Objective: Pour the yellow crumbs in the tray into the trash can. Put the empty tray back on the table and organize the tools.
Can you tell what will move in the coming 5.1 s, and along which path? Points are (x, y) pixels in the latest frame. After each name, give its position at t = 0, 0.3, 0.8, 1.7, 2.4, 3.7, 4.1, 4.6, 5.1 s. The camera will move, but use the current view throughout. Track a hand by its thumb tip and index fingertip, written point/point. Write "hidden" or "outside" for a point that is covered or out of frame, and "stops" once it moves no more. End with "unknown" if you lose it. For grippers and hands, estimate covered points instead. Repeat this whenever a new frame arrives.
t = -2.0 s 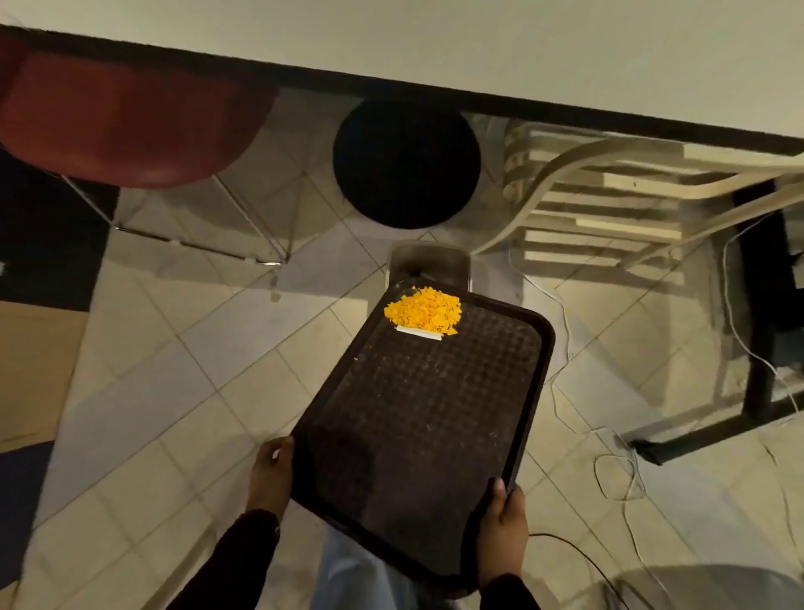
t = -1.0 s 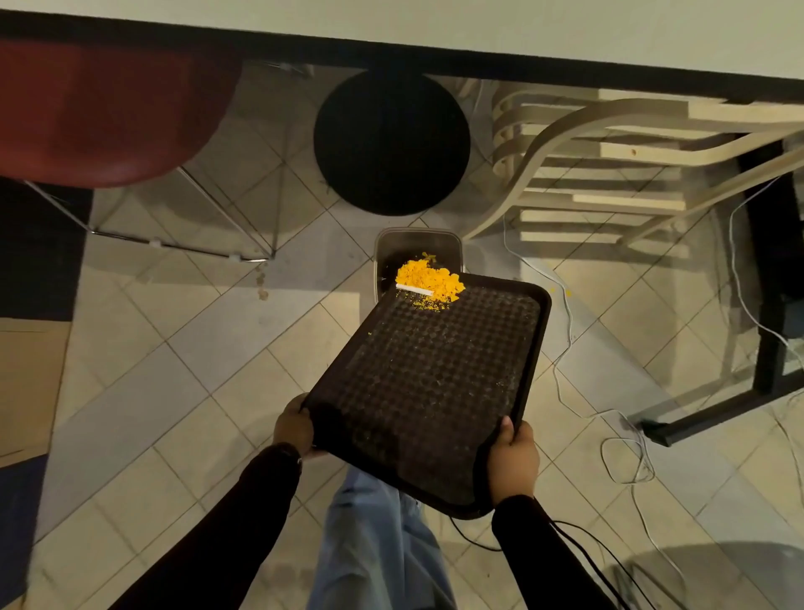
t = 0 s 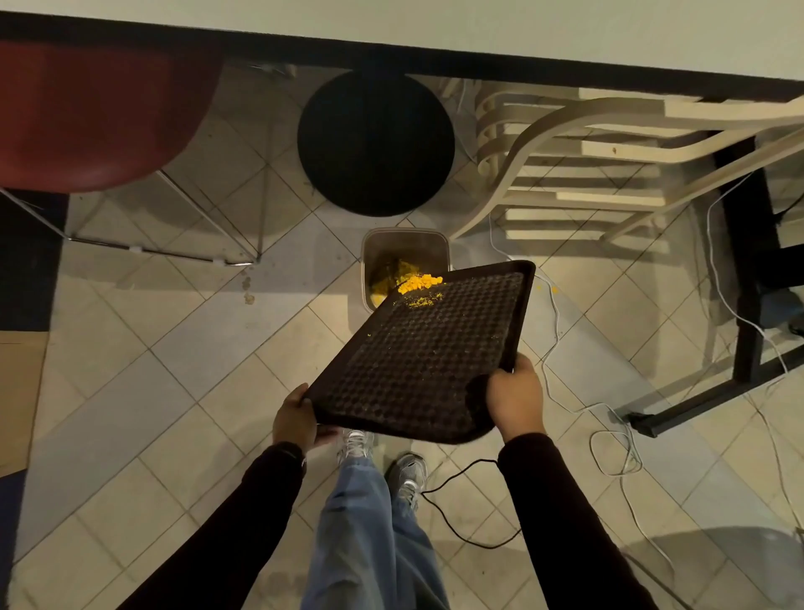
dark brown plastic tray: (427, 352) (420, 333) (424, 322) (448, 323) (433, 336) (468, 574) hidden outside outside
pile of yellow crumbs: (418, 283) (399, 259) (399, 279) (398, 314) (398, 314) (398, 314) (398, 314) hidden hidden
left hand: (315, 405)/(311, 387) (313, 398)/(322, 387) (319, 396)/(332, 379) (376, 428)/(392, 419) (341, 431)/(358, 412) outside unknown
right hand: (496, 359)/(497, 349) (487, 332)/(489, 323) (499, 324)/(492, 309) (516, 297)/(498, 284) (508, 330)/(497, 321) outside unknown

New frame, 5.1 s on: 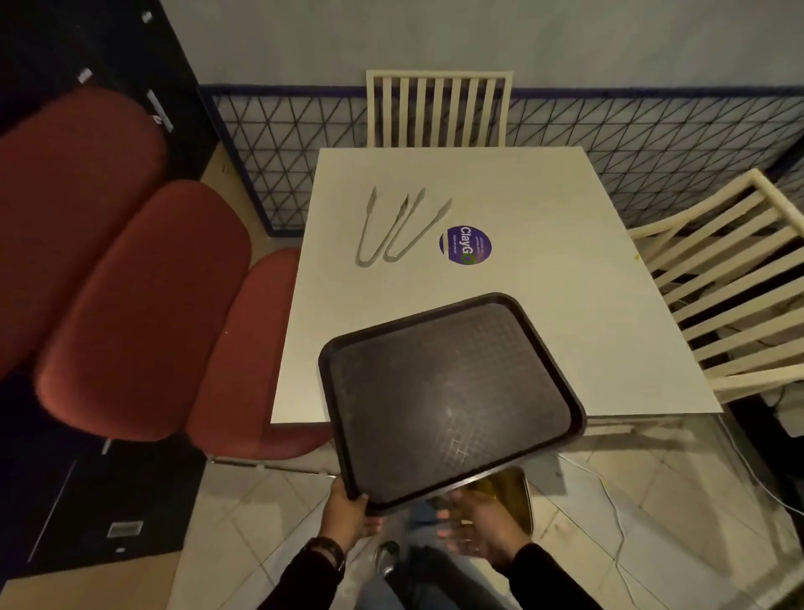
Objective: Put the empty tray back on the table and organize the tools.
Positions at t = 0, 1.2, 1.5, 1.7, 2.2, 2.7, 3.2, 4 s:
dark brown plastic tray: (446, 395) (525, 277) (532, 239) (530, 214) (525, 192) stops
metal tongs: (379, 230) (379, 230) (379, 230) (379, 230) (379, 230) (379, 230) (375, 232) (377, 247)
metal tongs: (413, 229) (413, 229) (413, 229) (413, 229) (413, 229) (413, 229) (412, 223) (498, 175)
left hand: (365, 493)/(360, 474) (457, 314)/(441, 267) (468, 267)/(454, 228) (468, 238)/(456, 203) (465, 212)/(454, 182) (412, 202)/(415, 201) (357, 225)/(367, 219) (373, 227)/(370, 221)
right hand: (456, 493)/(446, 502) (535, 315)/(584, 313) (537, 273)/(587, 266) (534, 244)/(581, 238) (525, 220)/(568, 215) (512, 221)/(529, 215) (410, 231)/(426, 223) (505, 183)/(508, 170)

